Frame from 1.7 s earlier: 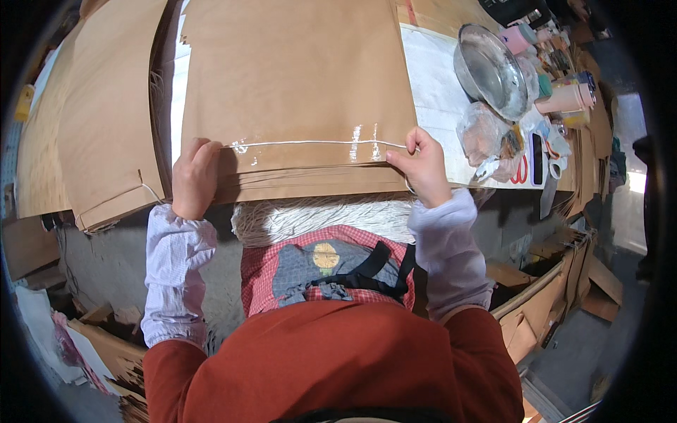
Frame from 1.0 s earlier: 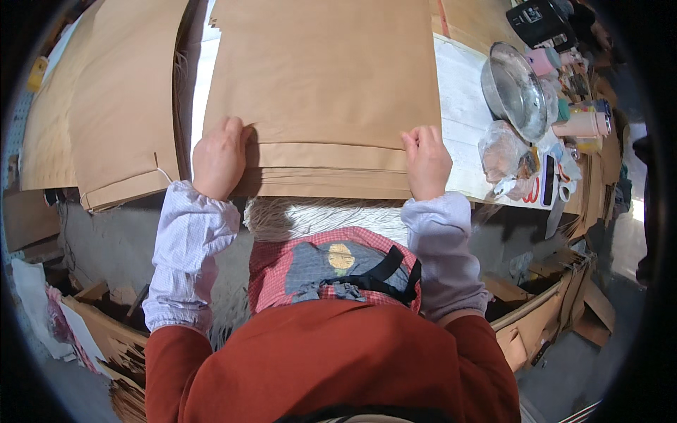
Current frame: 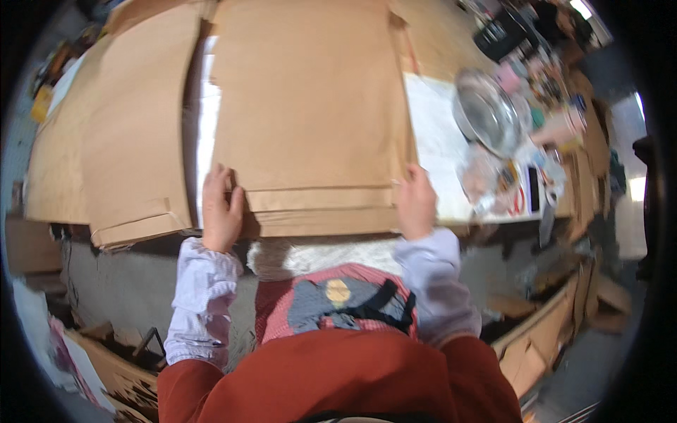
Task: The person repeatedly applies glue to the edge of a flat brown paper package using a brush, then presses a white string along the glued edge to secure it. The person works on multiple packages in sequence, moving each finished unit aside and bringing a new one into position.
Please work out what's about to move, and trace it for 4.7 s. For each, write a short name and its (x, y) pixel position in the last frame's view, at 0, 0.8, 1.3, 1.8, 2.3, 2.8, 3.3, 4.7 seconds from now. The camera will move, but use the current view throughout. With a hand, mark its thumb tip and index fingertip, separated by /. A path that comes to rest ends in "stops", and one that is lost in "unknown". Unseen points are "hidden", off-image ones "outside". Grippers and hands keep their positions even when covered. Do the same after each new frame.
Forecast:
glue brush with wrapped handle: (497, 190) (497, 190) (497, 190) (500, 196) (350, 206) (363, 188) (496, 166) (482, 192)
flat brown paper bag: (307, 100) (195, 105) (147, 130) (138, 169) stops
white string: (366, 191) (308, 200) (195, 233) (177, 220) stops
left hand: (235, 191)/(224, 170) (130, 226)/(139, 228) (87, 220)/(83, 227) (290, 276)/(292, 271) (283, 278)/(282, 274) (256, 242)/(253, 229) (249, 242)/(249, 241) (247, 216)/(257, 202)
right hand: (404, 180)/(414, 169) (321, 179)/(319, 159) (231, 264)/(215, 237) (500, 203)/(505, 182) (346, 202)/(345, 195) (360, 180)/(370, 186) (492, 175)/(492, 161) (409, 197)/(417, 186)

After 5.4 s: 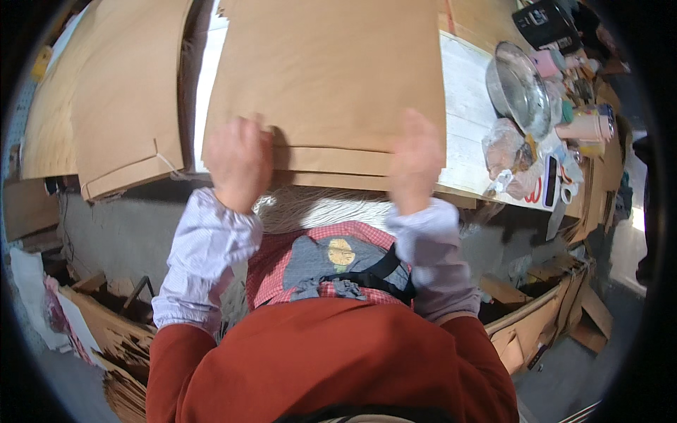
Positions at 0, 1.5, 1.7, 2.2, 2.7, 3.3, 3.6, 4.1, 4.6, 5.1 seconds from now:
glue brush with wrapped handle: (513, 169) (513, 169) (513, 169) (521, 166) (553, 122) (547, 114) (517, 124) (273, 127) (398, 129) (518, 144)
flat brown paper bag: (328, 79) (101, 71) (140, 67) stops
white string: hidden (188, 158) (176, 180) (164, 162) stops
left hand: (275, 145)/(267, 122) (70, 169)/(71, 173) (78, 145)/(70, 143) outside (339, 264)/(329, 262) (291, 229)/(292, 226) (268, 219)/(268, 215) (247, 185)/(245, 174) (247, 184)/(248, 172) (244, 177)/(240, 172)
right hand: (378, 147)/(390, 121) (187, 136)/(189, 104) (226, 198)/(212, 167) (517, 190)/(526, 168) (545, 117)/(543, 123) (538, 101)/(538, 114) (534, 121)/(531, 122) (290, 137)/(292, 125) (403, 126)/(409, 135) (501, 163)/(510, 142)

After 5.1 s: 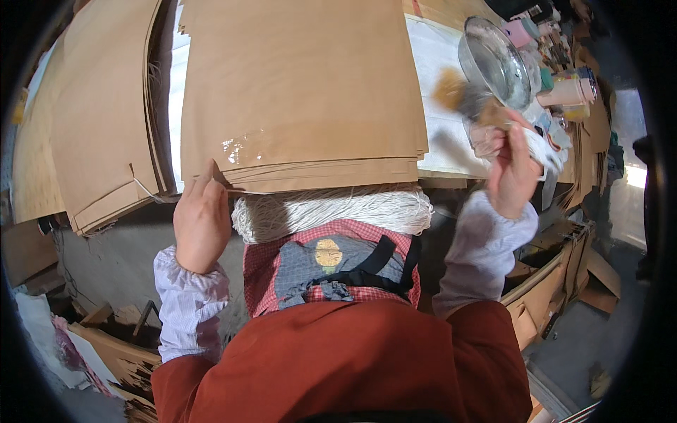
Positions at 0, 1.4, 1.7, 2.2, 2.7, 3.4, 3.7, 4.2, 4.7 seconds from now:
glue brush with wrapped handle: (497, 118) (497, 150) stops
flat brown paper bag: (301, 76) (301, 76) (301, 76) (301, 76) (294, 75) (294, 72) (296, 58) (280, 31) (90, 90)
white string: hidden (317, 136) (317, 135) (316, 135) (310, 137) (305, 137) (401, 141) (434, 176) (192, 168)
left hand: (222, 193)/(217, 189) (215, 150)/(213, 147) (215, 150)/(214, 148) (216, 148)/(213, 149) (221, 161)/(230, 147) (270, 156)/(257, 117) (238, 155)/(199, 124) (210, 153)/(204, 154) (61, 219)/(70, 220)
right hand: (482, 140)/(489, 118) (399, 148)/(410, 140) (400, 149)/(410, 141) (401, 140)/(413, 134) (396, 140)/(404, 128) (335, 140)/(345, 107) (384, 136)/(413, 118) (425, 145)/(424, 122) (190, 146)/(182, 122)

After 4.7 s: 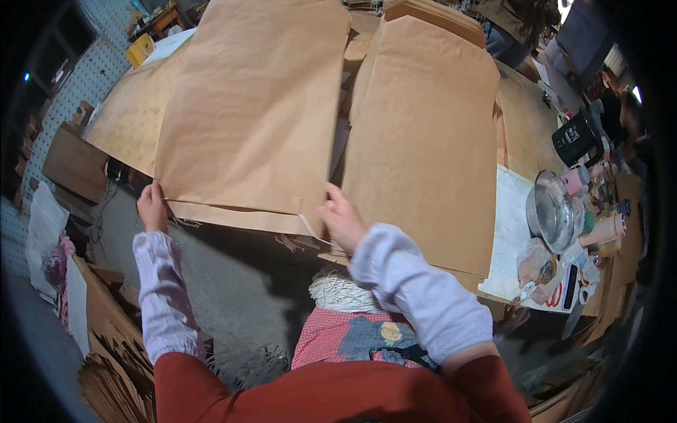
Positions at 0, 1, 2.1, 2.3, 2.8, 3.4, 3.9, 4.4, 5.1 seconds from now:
glue brush with wrapped handle: (535, 284) (547, 293) (477, 247) (531, 248) (539, 281) stops
flat brown paper bag: (259, 111) (242, 127) stops
flat brown paper bag: (423, 143) (423, 143) (423, 143) (423, 143) (423, 143) (423, 143) (418, 193) (417, 191) (422, 167)
white string: (309, 226) (280, 223) stops
white string: hidden hidden hidden hidden (407, 309) (426, 244) (421, 243) (445, 248) (475, 255)
left hand: (157, 183)/(163, 191) (369, 312)/(372, 308) (340, 263)/(342, 254) (341, 258)/(339, 254) (354, 296)/(350, 299) (340, 219)/(342, 212) (351, 241)/(360, 229) (360, 221)/(357, 210) (346, 227)/(339, 201)
right hand: (322, 211)/(320, 188) (547, 288)/(549, 289) (475, 238)/(480, 248) (536, 243)/(532, 239) (418, 318)/(413, 307) (473, 260)/(481, 253) (468, 262)/(470, 251) (458, 242)/(470, 225) (473, 255)/(486, 241)

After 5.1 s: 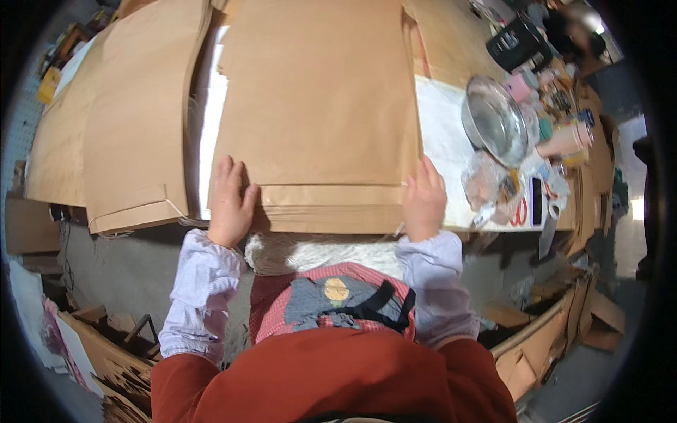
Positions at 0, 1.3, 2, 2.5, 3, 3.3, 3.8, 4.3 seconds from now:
glue brush with wrapped handle: (497, 200) (497, 200) (497, 200) (537, 172) (525, 140) (524, 145) (308, 193) (309, 179)
flat brown paper bag: (315, 97) (261, 90) (149, 132) (137, 119) stops
white string: (403, 184) (344, 210) (178, 211) stops
left hand: (252, 187)/(237, 162) (164, 207)/(167, 214) (123, 191)/(116, 184) (306, 269)/(308, 262) (293, 271)/(296, 265) (284, 269)/(284, 270) (253, 242)/(251, 230) (255, 233)/(256, 222)
right hand: (408, 182)/(420, 164) (367, 180)/(365, 163) (349, 255)/(337, 241) (530, 169)/(530, 171) (522, 130)/(520, 140) (522, 135)/(524, 141) (311, 200)/(307, 186) (312, 182)/(313, 178)

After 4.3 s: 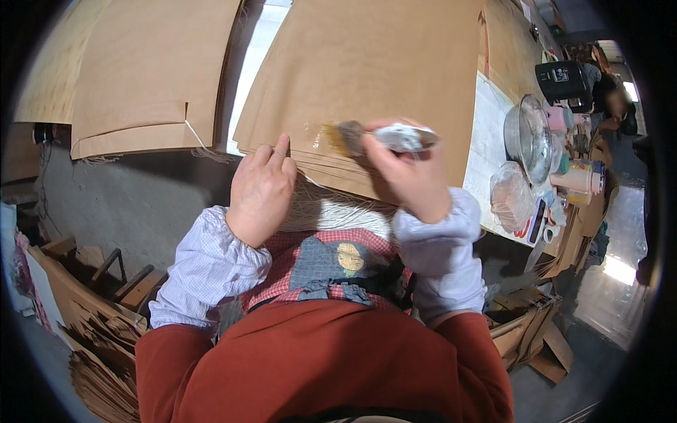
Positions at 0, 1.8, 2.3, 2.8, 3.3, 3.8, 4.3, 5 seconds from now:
glue brush with wrapped handle: (381, 137) (515, 207) (515, 207) (515, 207) (515, 207) (515, 207) (515, 207) (531, 227)
flat brown paper bag: (370, 76) (370, 76) (370, 67) (374, 66) (379, 50) (313, 16) (169, 26) (158, 48)
white string: hidden (383, 148) (312, 125) (449, 182) (445, 171) (392, 178) (192, 143) (184, 142)
left hand: (278, 179)/(281, 167) (275, 122)/(278, 114) (290, 138)/(291, 125) (342, 166)/(347, 120) (283, 128)/(267, 92) (158, 126)/(162, 132) (72, 121)/(66, 128) (324, 230)/(324, 225)
right hand: (375, 140)/(373, 136) (438, 175)/(449, 175) (429, 165)/(431, 163) (378, 164)/(402, 127) (443, 167)/(455, 157) (401, 149)/(400, 132) (208, 154)/(213, 119) (523, 218)/(527, 217)

